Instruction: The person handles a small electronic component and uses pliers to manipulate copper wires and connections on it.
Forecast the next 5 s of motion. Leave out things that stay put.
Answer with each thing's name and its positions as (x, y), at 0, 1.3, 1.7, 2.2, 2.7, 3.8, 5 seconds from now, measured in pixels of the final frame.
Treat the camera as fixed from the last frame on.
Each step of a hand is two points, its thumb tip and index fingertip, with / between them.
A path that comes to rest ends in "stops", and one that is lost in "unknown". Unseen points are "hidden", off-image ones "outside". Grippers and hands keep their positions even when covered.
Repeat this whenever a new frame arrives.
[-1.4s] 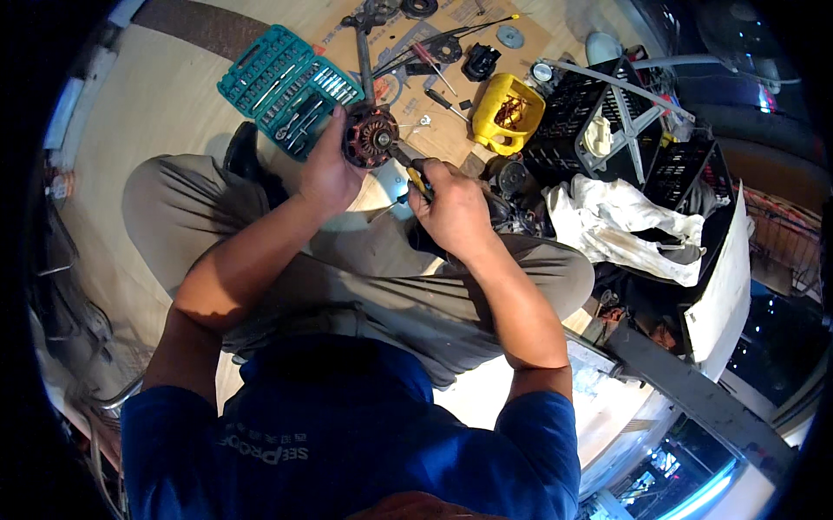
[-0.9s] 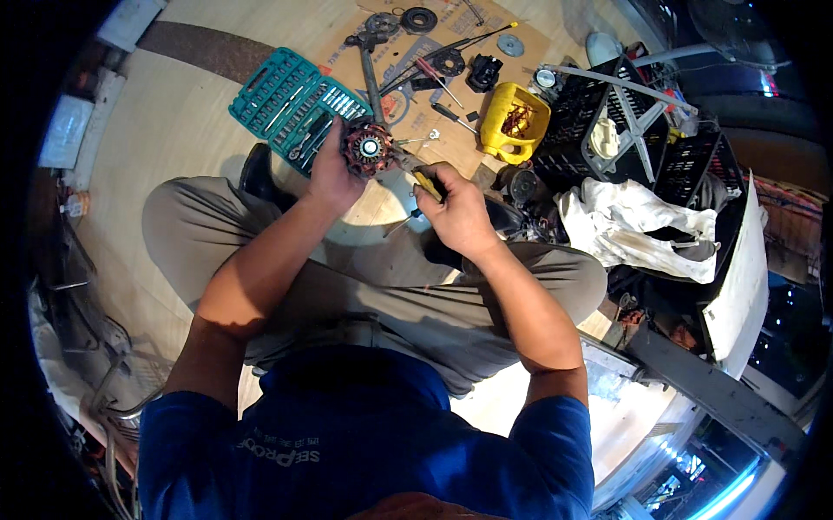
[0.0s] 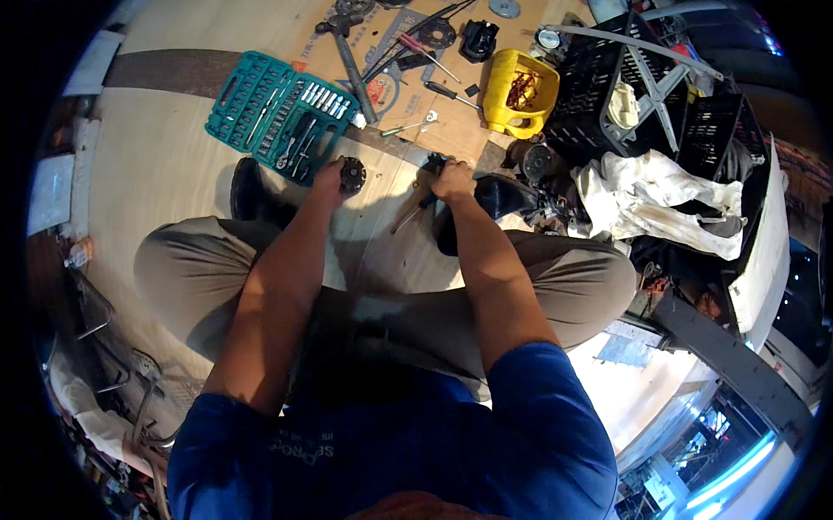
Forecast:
round motor armature with copper windings: (350, 174) (340, 189) stops
pliers with yellow and black handles: (435, 165) hidden hidden hidden (360, 190) (352, 145) (367, 134)
left hand: (343, 157)/(347, 160) (374, 113)/(373, 115) (262, 129)/(296, 139) (307, 139)/(337, 157) (341, 151)/(354, 199) (345, 114)/(364, 157) (357, 113)/(362, 152)
right hand: (429, 178)/(453, 161) (402, 126)/(394, 124) (316, 183)/(327, 183) (334, 204)/(340, 197) (371, 199)/(384, 189) (405, 128)/(404, 141) (398, 130)/(399, 142)

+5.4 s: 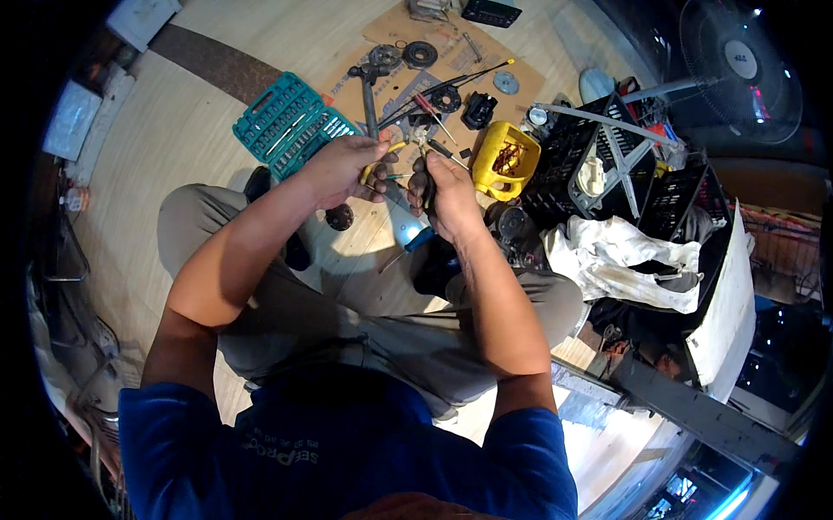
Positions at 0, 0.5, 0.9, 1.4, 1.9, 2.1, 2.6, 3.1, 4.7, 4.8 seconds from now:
pliers with yellow and black handles: (409, 156) (408, 151) (442, 211) (424, 213) stops
left hand: (388, 141)/(394, 158) (390, 150)/(380, 165) (382, 138)/(370, 123) (366, 147)/(362, 119) (350, 146)/(339, 130) (339, 152)/(329, 142) (327, 179)/(325, 171) (358, 186)/(356, 170) (316, 198)/(313, 187) (316, 199)/(315, 188)
right hand: (430, 151)/(418, 169) (415, 156)/(411, 174) (448, 206)/(449, 209) (475, 163)/(485, 159) (562, 408)/(558, 407) (459, 405)/(457, 405) (449, 357)/(448, 356) (489, 419)/(485, 417) (464, 353)/(464, 348) (470, 357)/(467, 356)

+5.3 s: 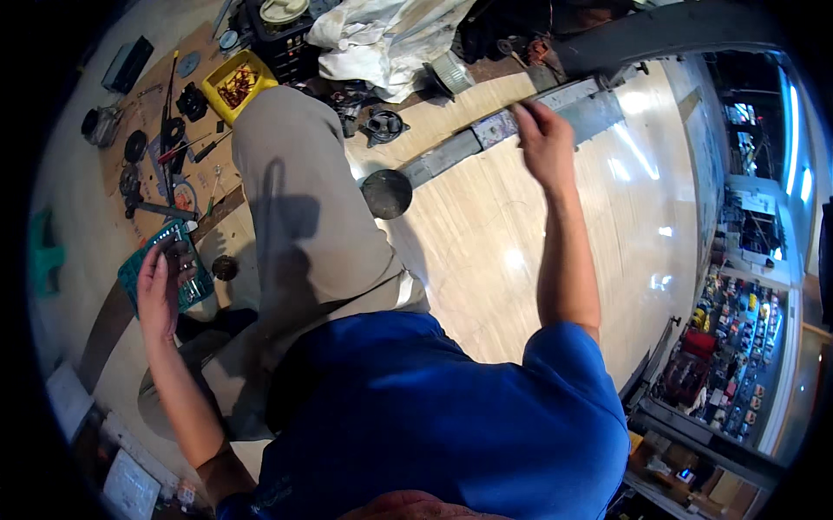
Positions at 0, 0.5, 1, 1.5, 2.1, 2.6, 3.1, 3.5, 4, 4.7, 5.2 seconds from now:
thin copper wire strand: hidden (167, 256) (221, 204) (105, 230) (106, 227) (98, 269) (109, 264) (108, 256) (104, 248) (125, 219) (114, 216)
left hand: (159, 256)/(168, 238) (100, 275)/(116, 248) (52, 330)/(53, 318) (85, 233)/(95, 226) (121, 237)/(122, 232) (68, 272)/(72, 262) (76, 268)/(81, 260) (73, 262)/(76, 251) (74, 261)/(81, 243) (124, 229)/(136, 227) (108, 224)/(116, 215)
right hand: (516, 110)/(513, 106) (275, 218)/(276, 201) (500, 101)/(505, 97) (177, 234)/(144, 189) (98, 221)/(102, 226) (115, 263)/(121, 268) (134, 254)/(139, 251) (134, 244)/(140, 247) (125, 239)/(132, 243) (124, 213)/(135, 212) (113, 222)/(117, 225)

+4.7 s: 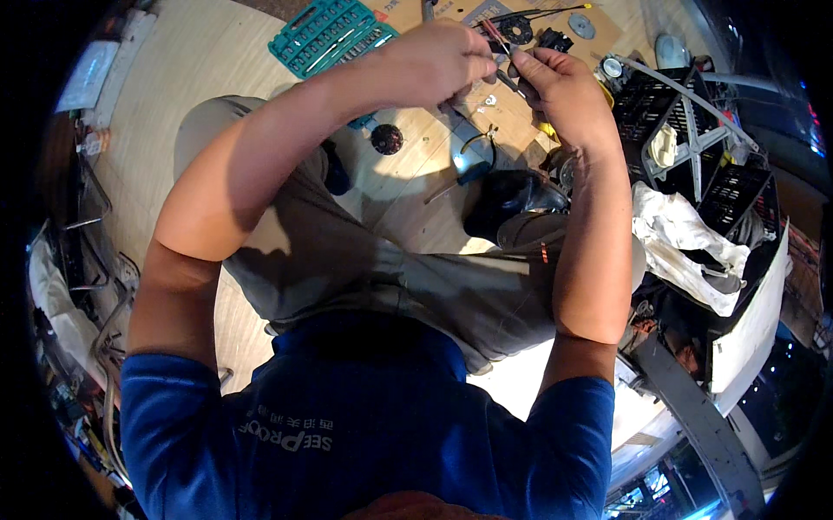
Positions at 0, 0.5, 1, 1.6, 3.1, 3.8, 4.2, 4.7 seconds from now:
thin copper wire strand: (501, 57) (504, 37) (478, 40) (503, 42) (500, 51) (510, 48) (479, 56) (500, 59)
left hand: (497, 65)/(489, 76) (486, 19)/(490, 27) outside (495, 46)/(483, 52) outside/(513, 8) (498, 23)/(504, 35) outside (492, 60)/(485, 63)
right hand: (512, 58)/(503, 67) (509, 47)/(497, 48) (476, 67)/(471, 75) (533, 49)/(522, 59) (509, 68)/(501, 81) (524, 62)/(515, 65) (485, 86)/(481, 95) (518, 64)/(506, 74)

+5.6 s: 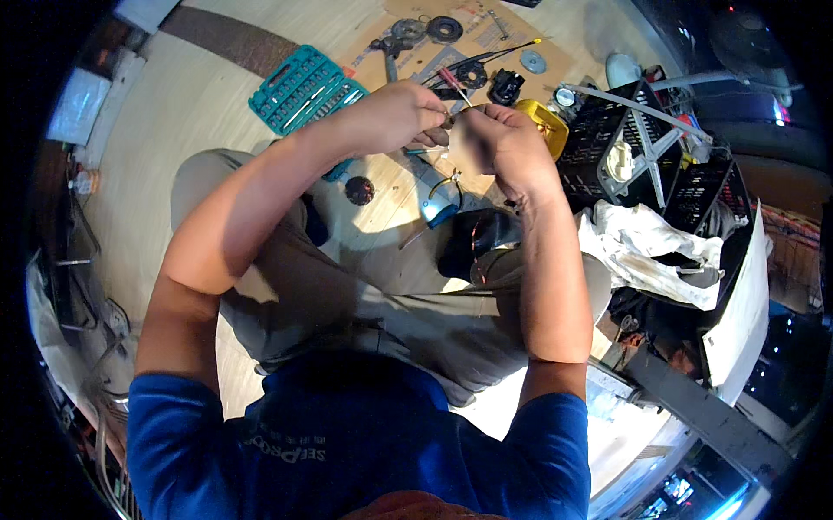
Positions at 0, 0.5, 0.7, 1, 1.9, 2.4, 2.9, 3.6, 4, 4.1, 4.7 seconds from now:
thin copper wire strand: (449, 120) (426, 86) (427, 110) (451, 125) (421, 99) (463, 127) (579, 157) (575, 161) (524, 200) (517, 207) (458, 174)
left hand: (445, 120)/(443, 125) (427, 55)/(455, 57) (428, 68)/(451, 73) (437, 119)/(444, 132) (427, 63)/(439, 70) (460, 86)/(481, 90) (526, 56)/(554, 63) (527, 97)/(547, 100) (498, 155)/(517, 168) (478, 156)/(499, 171) (453, 150)/(468, 161)
right hand: (469, 111)/(462, 124) (423, 130)/(417, 137) (437, 139)/(435, 139) (461, 133)/(460, 141) (528, 121)/(504, 125) (514, 361)/(525, 336) (644, 380)/(644, 377) (612, 338)/(632, 329) (603, 319)/(586, 309) (635, 332)/(625, 328) (578, 387)/(578, 392)

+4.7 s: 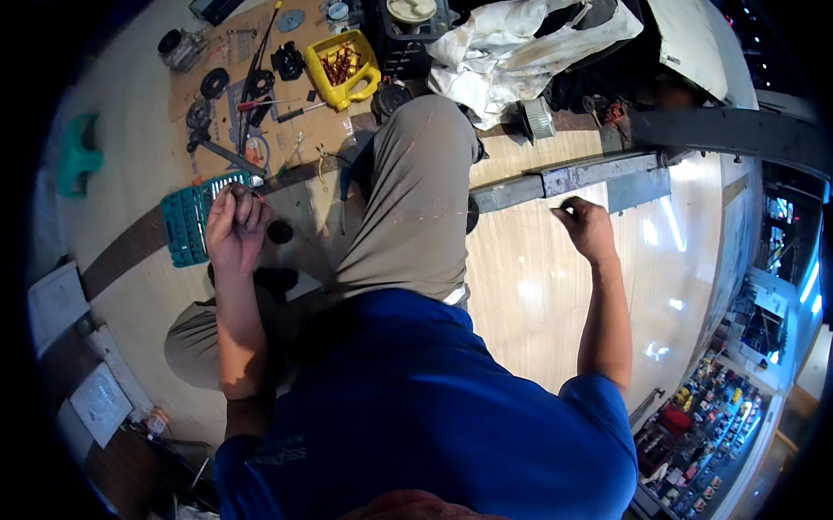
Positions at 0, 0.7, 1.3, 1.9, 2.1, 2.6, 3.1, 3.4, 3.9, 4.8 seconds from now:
thin copper wire strand: (249, 199) (326, 217) (333, 231) (354, 244) (357, 244) (381, 232) (368, 237) (360, 239) (363, 241) (373, 208)
left hand: (231, 193)/(244, 187) (301, 213)/(316, 208) (307, 224)/(324, 219) (347, 238)/(360, 244) (352, 238)/(365, 243) (379, 215)/(394, 221) (357, 224)/(373, 229) (355, 228)/(369, 234) (357, 231)/(373, 237) (355, 185)/(374, 171)
right hand: (561, 212)/(568, 215) (504, 310)/(503, 303) (457, 298)/(452, 291) (483, 220)/(471, 222) (473, 229)/(462, 224) (462, 317)/(455, 314) (453, 216)/(438, 213) (466, 190)/(449, 198) (456, 193)/(449, 214) (411, 228)/(404, 221)

